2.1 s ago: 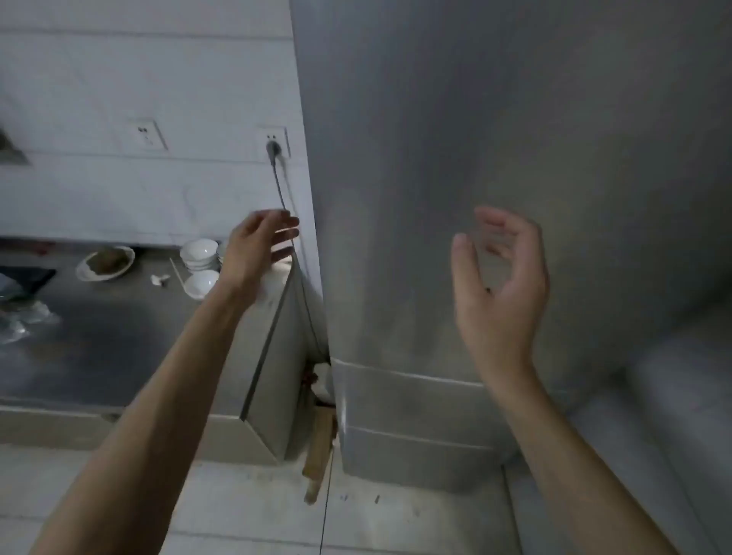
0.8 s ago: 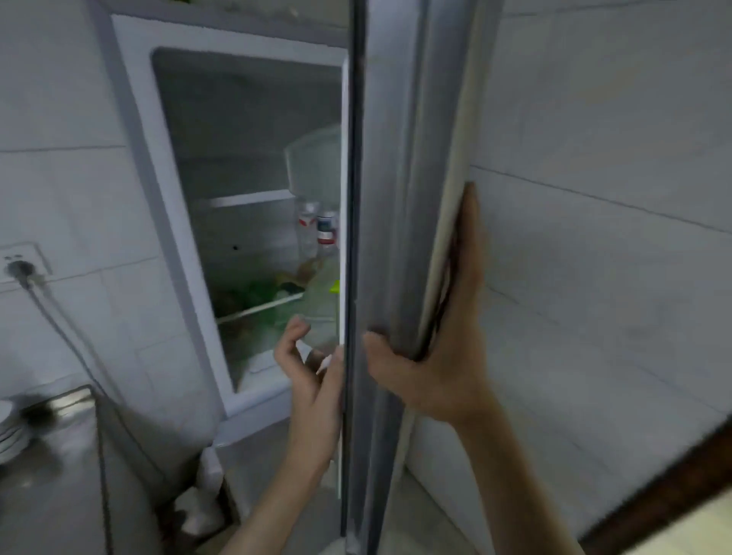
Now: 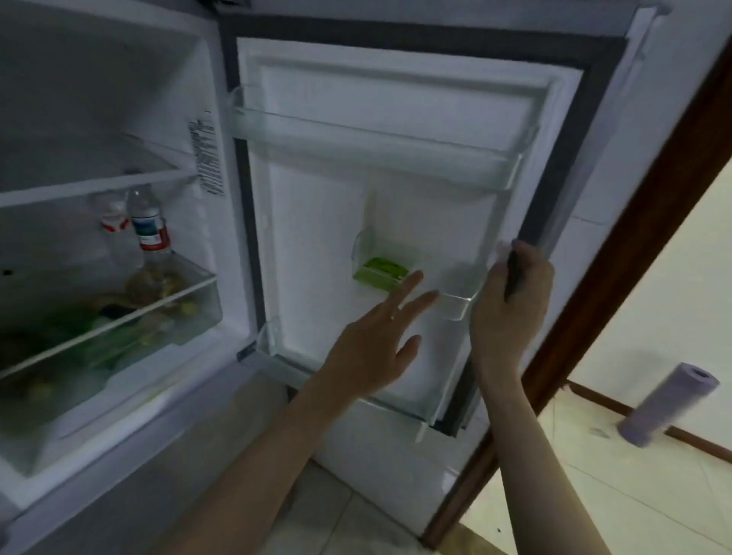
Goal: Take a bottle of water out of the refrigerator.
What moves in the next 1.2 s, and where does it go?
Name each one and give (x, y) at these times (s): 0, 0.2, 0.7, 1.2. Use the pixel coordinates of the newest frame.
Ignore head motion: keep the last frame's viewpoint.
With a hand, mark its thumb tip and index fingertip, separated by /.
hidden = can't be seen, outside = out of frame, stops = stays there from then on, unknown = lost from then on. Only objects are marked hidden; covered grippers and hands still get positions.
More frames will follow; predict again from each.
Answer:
left hand: (417, 334)/(429, 287) (306, 331)/(317, 298) (122, 249)/(97, 242) (142, 226)/(116, 219)
right hand: (499, 262)/(508, 241) (340, 231)/(333, 219) (252, 193)/(267, 167) (251, 196)/(263, 172)

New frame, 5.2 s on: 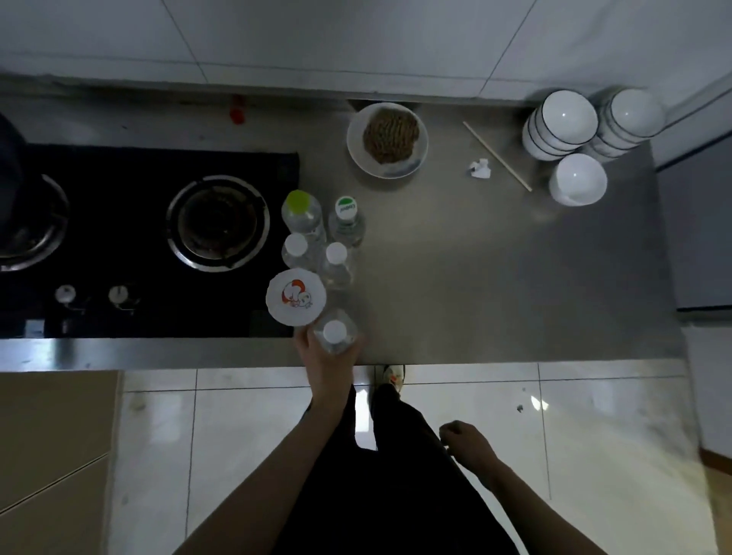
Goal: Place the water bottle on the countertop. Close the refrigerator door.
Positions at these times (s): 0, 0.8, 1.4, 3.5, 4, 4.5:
clear water bottle with white cap and red-white label: (335, 331) (336, 294) stops
left hand: (364, 337)/(322, 319) (366, 346)/(368, 352) (419, 408)/(421, 413) outside outside unknown
right hand: (445, 438)/(442, 447) (474, 421)/(475, 430) (485, 540)/(471, 534) outside outside unknown

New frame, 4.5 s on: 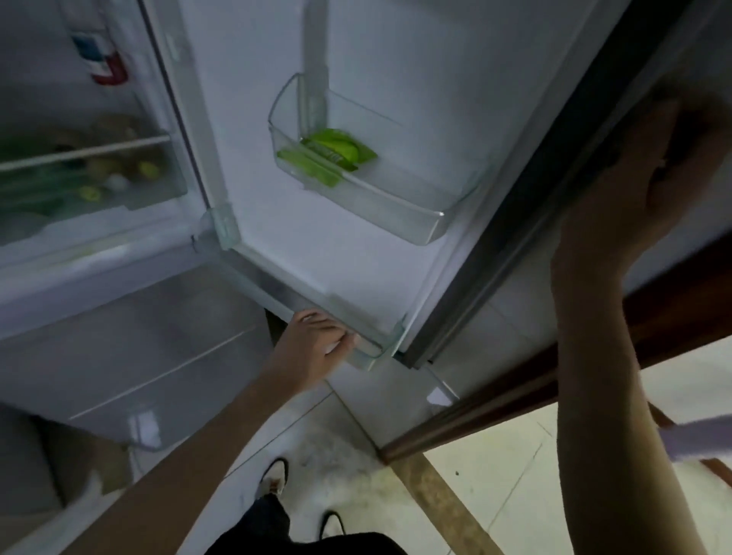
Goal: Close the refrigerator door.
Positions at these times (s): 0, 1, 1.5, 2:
silver upper refrigerator door: (304, 141) outside outside outside

